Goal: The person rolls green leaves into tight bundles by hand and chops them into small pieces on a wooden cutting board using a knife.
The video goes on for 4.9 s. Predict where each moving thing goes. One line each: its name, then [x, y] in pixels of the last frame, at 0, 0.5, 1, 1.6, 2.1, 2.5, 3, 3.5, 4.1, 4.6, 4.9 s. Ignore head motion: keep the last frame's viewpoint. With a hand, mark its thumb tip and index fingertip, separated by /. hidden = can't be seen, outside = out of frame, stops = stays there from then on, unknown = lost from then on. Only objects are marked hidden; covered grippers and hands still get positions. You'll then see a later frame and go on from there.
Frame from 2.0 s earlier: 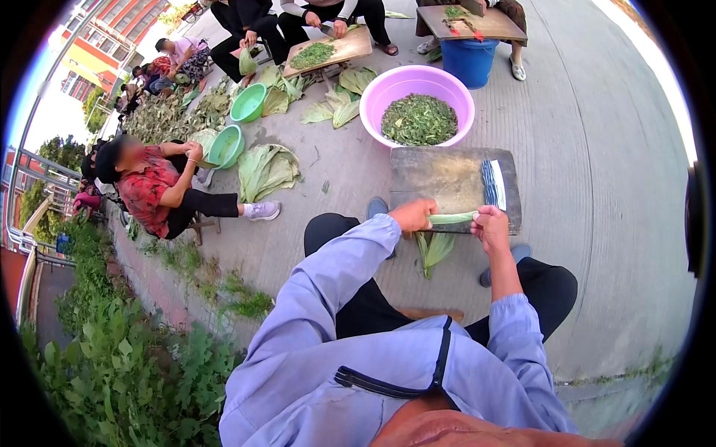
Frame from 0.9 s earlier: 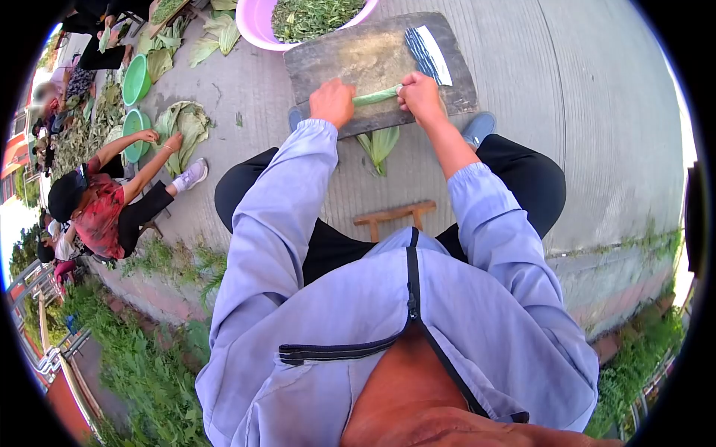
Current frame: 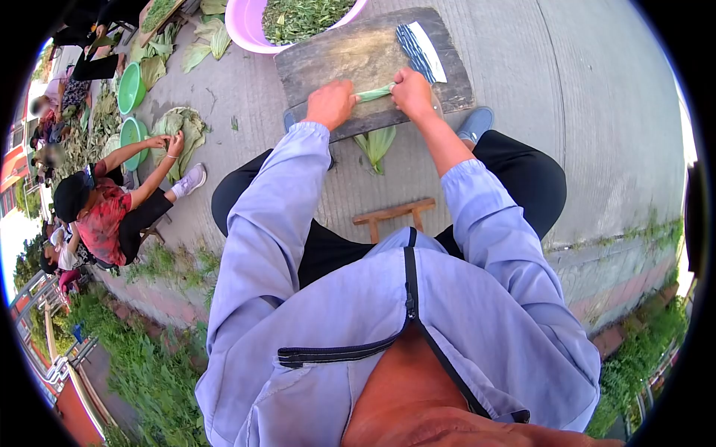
rolled green leaf bundle: [371, 94] [375, 94] [358, 99] [358, 99] [351, 100] [351, 100] [329, 113] stops
cleaver knife with wooden handle: [422, 56] [422, 56] [422, 56] [422, 56] [425, 58] [424, 60] [415, 90] [406, 98] [403, 100] stops
left hand: [356, 98]/[345, 95] [359, 96]/[366, 95] [371, 99]/[368, 96] [374, 95]/[379, 90] [375, 93]/[383, 87] [375, 94]/[387, 86] [375, 95]/[388, 86] [376, 96]/[388, 88] [378, 96]/[384, 89] [377, 96]/[387, 87] [377, 95]/[390, 87]
right hand: [393, 84]/[396, 81] [395, 86]/[397, 82] [392, 88]/[399, 83] [397, 86]/[402, 84] [429, 102]/[440, 92] [434, 107]/[443, 96] [431, 134]/[440, 140] [424, 140]/[434, 149] stops

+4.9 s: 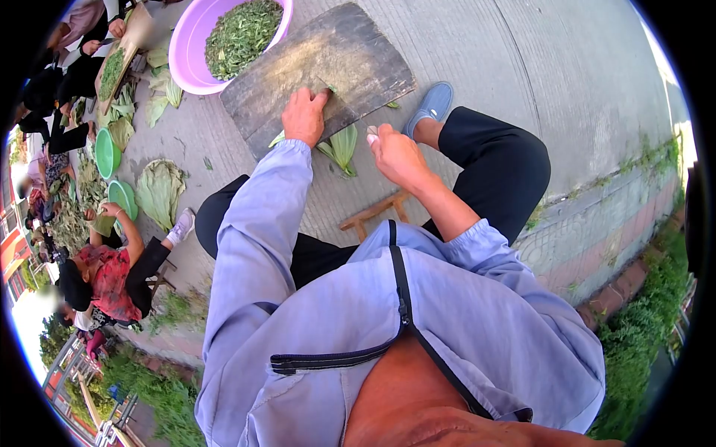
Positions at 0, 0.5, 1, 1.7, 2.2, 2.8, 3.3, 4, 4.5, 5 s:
cleaver knife with wooden handle: [345, 106] [343, 98] [344, 95] [341, 98] [339, 97] [338, 95] [338, 91] [336, 95] stops
right hand: [372, 138]/[384, 140] [367, 129]/[379, 132] [367, 129]/[380, 132] [369, 131]/[382, 136] [368, 130]/[381, 133] [366, 126]/[378, 128] [363, 120]/[374, 123] [363, 126]/[376, 128] [361, 123]/[372, 125] [357, 122]/[368, 124]

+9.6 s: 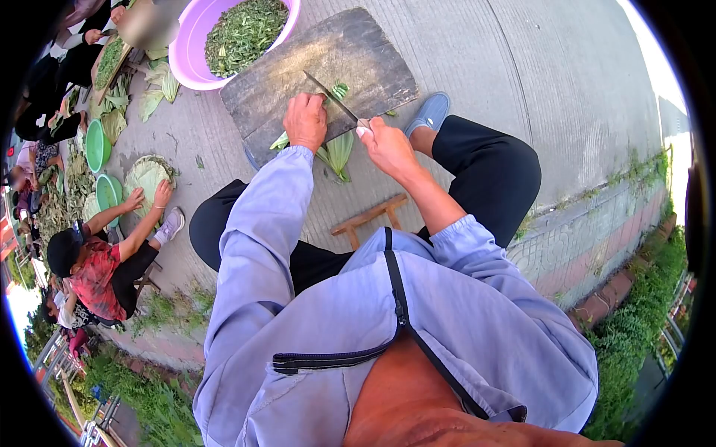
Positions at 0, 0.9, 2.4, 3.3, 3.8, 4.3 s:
right hand: [360, 130]/[374, 133] [360, 133]/[373, 135] [357, 128]/[369, 129] stops

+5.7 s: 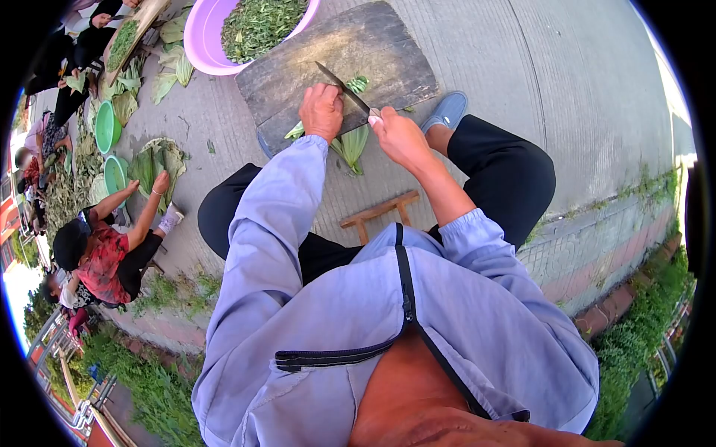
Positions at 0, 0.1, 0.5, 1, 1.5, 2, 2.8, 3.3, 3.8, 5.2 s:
cleaver knife with wooden handle: [345, 89] [343, 88] [339, 83] [334, 77] [340, 80] [346, 80] [340, 78] [341, 83] [340, 84] [325, 73]
right hand: [373, 119]/[386, 123] [372, 118]/[384, 122] [367, 114]/[380, 118] [360, 112]/[374, 116] [367, 116]/[379, 117] [372, 118]/[385, 121] [366, 113]/[380, 115] [371, 121]/[385, 123] [371, 122]/[384, 125] [355, 108]/[367, 108]

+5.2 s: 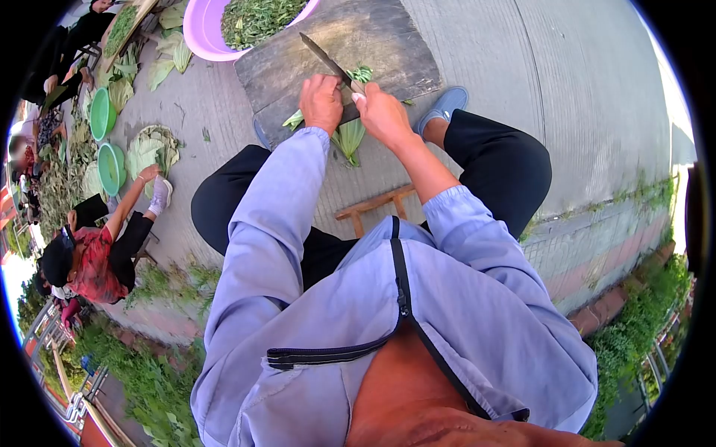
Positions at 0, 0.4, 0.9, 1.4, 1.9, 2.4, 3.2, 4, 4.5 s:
cleaver knife with wooden handle: [328, 61] [323, 58] [327, 55] [341, 61] [338, 75] [338, 75] [330, 67] [328, 61] [333, 66]
right hand: [357, 97]/[369, 98] [354, 97]/[366, 97] [353, 91]/[365, 92] [363, 96]/[378, 99] [367, 110]/[385, 113] [368, 110]/[384, 114] [358, 101]/[373, 101] [354, 97]/[367, 98] [359, 102]/[374, 104]

